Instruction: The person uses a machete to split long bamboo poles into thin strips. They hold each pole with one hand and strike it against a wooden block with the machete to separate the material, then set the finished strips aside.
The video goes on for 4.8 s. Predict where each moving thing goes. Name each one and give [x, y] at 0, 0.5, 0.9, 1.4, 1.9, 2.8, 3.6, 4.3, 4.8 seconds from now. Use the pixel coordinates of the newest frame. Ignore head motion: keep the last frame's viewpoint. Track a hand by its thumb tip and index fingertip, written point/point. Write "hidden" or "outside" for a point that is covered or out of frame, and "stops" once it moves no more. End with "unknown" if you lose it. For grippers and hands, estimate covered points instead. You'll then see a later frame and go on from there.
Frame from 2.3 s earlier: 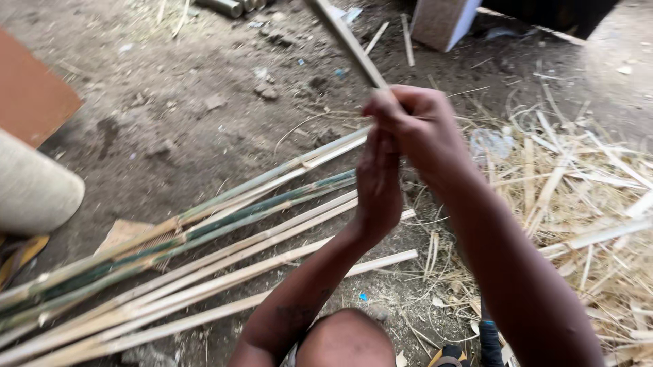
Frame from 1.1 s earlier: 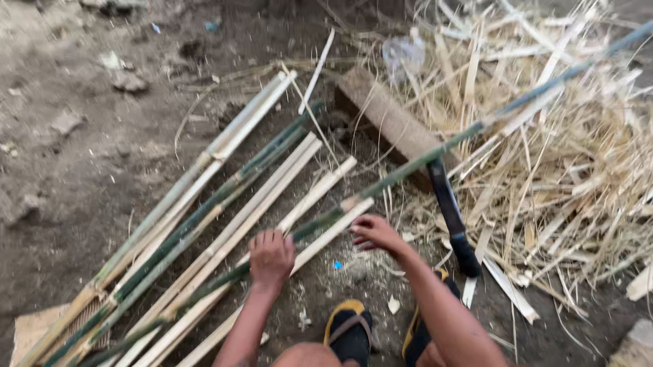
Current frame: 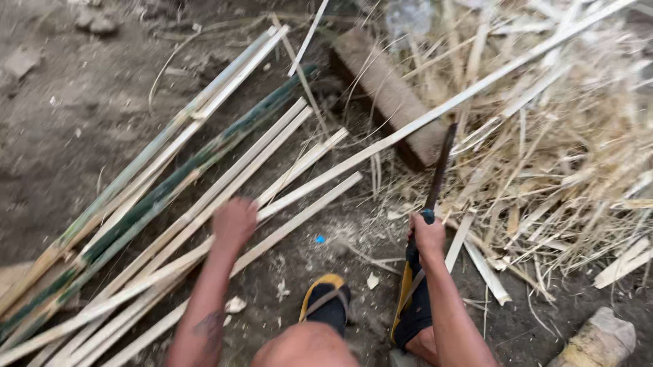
machete with black handle: [433, 196] [418, 185] [415, 164] [468, 162] [408, 178] [448, 140] [484, 164] [474, 209] [418, 189]
long split bamboo strip: [306, 189] [303, 188] [300, 210] [317, 211] [338, 202] [308, 209] [315, 197] [325, 186] [329, 197]
left hand: [259, 201]/[252, 210] [327, 174]/[334, 161] [308, 216]/[298, 206] [322, 217]/[311, 219] [324, 223]/[314, 223] [303, 225]/[299, 220] [302, 213]/[295, 210] [316, 202]/[310, 196] [318, 214]/[309, 216]
right hand: [411, 211]/[412, 219] [394, 210]/[398, 214] [411, 200]/[432, 193] [478, 190]/[497, 192] [412, 205]/[431, 210] [448, 177]/[461, 177] [474, 176]/[474, 189] [476, 210]/[464, 223] [435, 223]/[450, 221]

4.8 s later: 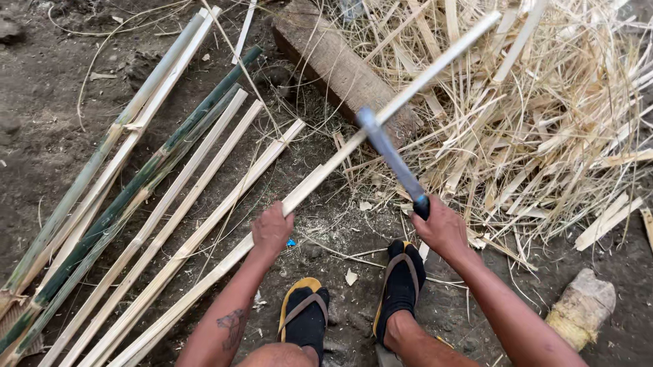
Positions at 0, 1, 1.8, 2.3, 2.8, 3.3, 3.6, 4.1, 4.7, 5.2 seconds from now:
machete with black handle: [396, 165] [365, 169] [425, 106] [491, 99] [431, 127] [360, 174] [373, 156] [450, 96] [340, 203] [335, 196]
long split bamboo strip: [300, 194] [291, 210] [268, 215] [273, 221] [292, 201] [305, 199] [306, 197] [278, 215] [295, 197] [277, 209]
left hand: [291, 213]/[281, 217] [274, 233]/[265, 233] [275, 220]/[267, 227] [265, 234]/[257, 240] [286, 219]/[281, 221] [306, 201]/[301, 211] [308, 201]/[304, 211] [273, 225]/[265, 238] [287, 206]/[283, 221] [272, 219]/[263, 233]
right hand: [413, 212]/[428, 207] [392, 203]/[412, 199] [423, 157]/[439, 162] [474, 140]/[484, 148] [441, 174]/[463, 174] [379, 216]/[400, 212] [390, 205]/[411, 206] [451, 147]/[468, 156] [382, 218]/[400, 214] [380, 210]/[395, 204]

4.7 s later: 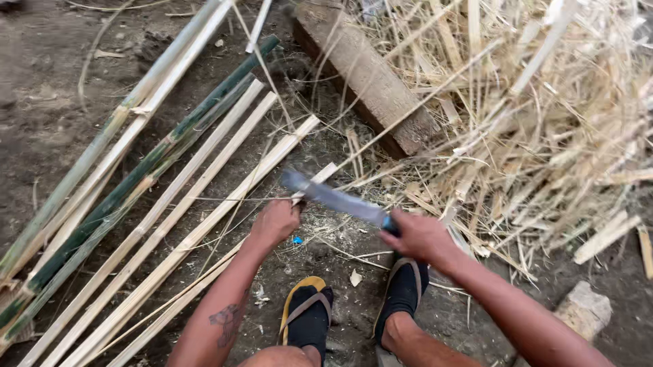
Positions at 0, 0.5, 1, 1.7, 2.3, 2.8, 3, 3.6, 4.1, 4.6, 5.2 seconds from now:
machete with black handle: [349, 205] [344, 198] [369, 184] [368, 189] [430, 136] [452, 115] [461, 116] [368, 191] [415, 132] [370, 169] [388, 139]
long split bamboo strip: [304, 196] [285, 207] [294, 203] [306, 196] [291, 218] [282, 223] [283, 220] [300, 210] [279, 226] [277, 216] [224, 260]
left hand: [295, 205]/[290, 219] [280, 216]/[269, 230] [282, 218]/[276, 227] [307, 216]/[298, 218] [283, 230]/[273, 234] [252, 252]/[241, 265] [267, 236]/[261, 246] [292, 219]/[286, 228] [252, 249]/[247, 258] [254, 243]/[247, 252] [306, 191]/[304, 188]
right hand: [391, 223]/[409, 220] [389, 215]/[404, 209] [409, 212]/[422, 208] [394, 224]/[413, 223] [434, 182]/[452, 184] [457, 161]/[471, 167] [465, 162]/[484, 170] [399, 216]/[419, 215] [439, 179]/[450, 177] [413, 203]/[428, 201] [418, 181]/[440, 178]

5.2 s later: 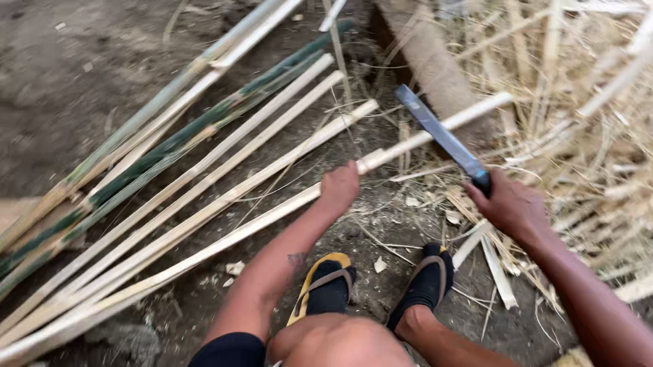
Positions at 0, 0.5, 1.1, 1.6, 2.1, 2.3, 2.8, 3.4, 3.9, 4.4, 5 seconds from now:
machete with black handle: [447, 141] [425, 123] [374, 176] [307, 164] [402, 135] [467, 172] [462, 188] [473, 197] [470, 176] [449, 185] [482, 193]
long split bamboo strip: [265, 219] [171, 228] [151, 221] [261, 169] stops
green-backed bamboo strip with nodes: [158, 165] [158, 165] [158, 165] [146, 177] [226, 168] [336, 159] [357, 155] [379, 157] [376, 171] [370, 149] [377, 134]
left hand: [350, 176]/[348, 173] [244, 194]/[233, 179] [279, 168]/[280, 162] [185, 156]/[179, 142] [253, 157]/[251, 154] [398, 121]/[397, 112] [307, 185]/[301, 177] [375, 184]/[361, 155] [398, 149]/[392, 160] [346, 176]/[347, 153] [407, 147]/[411, 124]
right hand: [469, 188]/[492, 190] [444, 170]/[470, 179] [384, 207]/[399, 223] [320, 190]/[334, 204] [389, 179]/[376, 185] [448, 197]/[429, 203] [451, 208]/[437, 217] [458, 215]/[443, 223] [449, 203]/[439, 211] [422, 210]/[426, 218] [452, 215]/[453, 219]

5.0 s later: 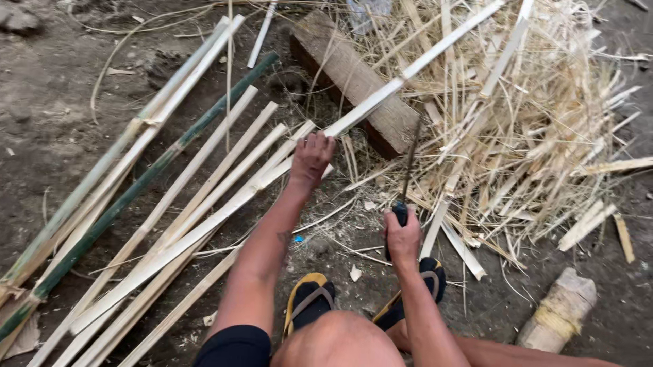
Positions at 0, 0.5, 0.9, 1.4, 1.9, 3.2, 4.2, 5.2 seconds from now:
machete with black handle: [406, 189] [421, 167] [405, 174] [402, 177] [396, 178] [355, 192] [434, 215] [421, 181]
green-backed bamboo strip with nodes: [296, 160] [315, 175] [306, 157] [303, 166] [297, 164] [292, 156] [304, 158] [304, 158]
left hand: [330, 164]/[326, 143] [341, 185]/[352, 176] [325, 170]/[332, 169] [319, 176]/[333, 174] [320, 174]/[328, 176] [332, 139]/[326, 147] [283, 81]/[291, 76] [362, 132]/[367, 134]
right hand: [386, 216]/[390, 219] [394, 208]/[399, 210] [388, 211]/[393, 214] [388, 210]/[394, 213] [385, 215]/[391, 217] [374, 231]/[384, 209] [423, 210]/[426, 215] [407, 214]/[405, 223]

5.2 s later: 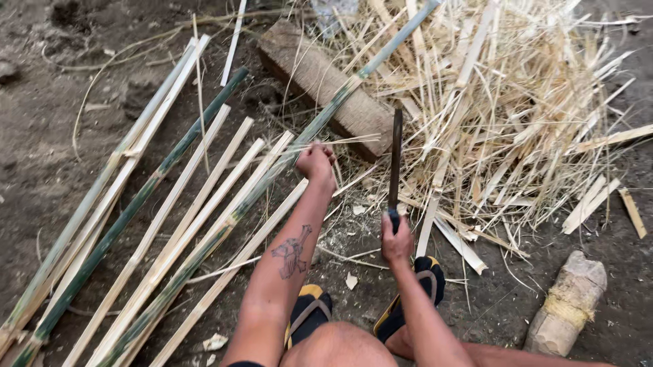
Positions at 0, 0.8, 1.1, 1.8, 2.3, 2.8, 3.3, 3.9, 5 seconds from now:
machete with black handle: [395, 178] [322, 192] [325, 198] [299, 205] [263, 249] [283, 215] [297, 183] [305, 163] [265, 244]
green-backed bamboo strip with nodes: [276, 171] [292, 147] [292, 161] [320, 148] [317, 144] [305, 151] [292, 160] [288, 159] [271, 191]
left hand: [328, 138]/[333, 140] [197, 263]/[192, 265] [237, 219]/[241, 227] [252, 259]/[241, 261] [225, 267]/[223, 275] [219, 275]/[221, 286] [205, 292]/[198, 299] [221, 275]/[197, 270] [203, 295]/[193, 303]
right hand: [385, 213]/[386, 222] [324, 237]/[332, 234] [323, 239]/[334, 223] [323, 244]/[341, 229] [316, 250]/[331, 235] [311, 237]/[332, 221] [320, 226]/[340, 213] [325, 209]/[346, 203] [312, 250]/[329, 232]

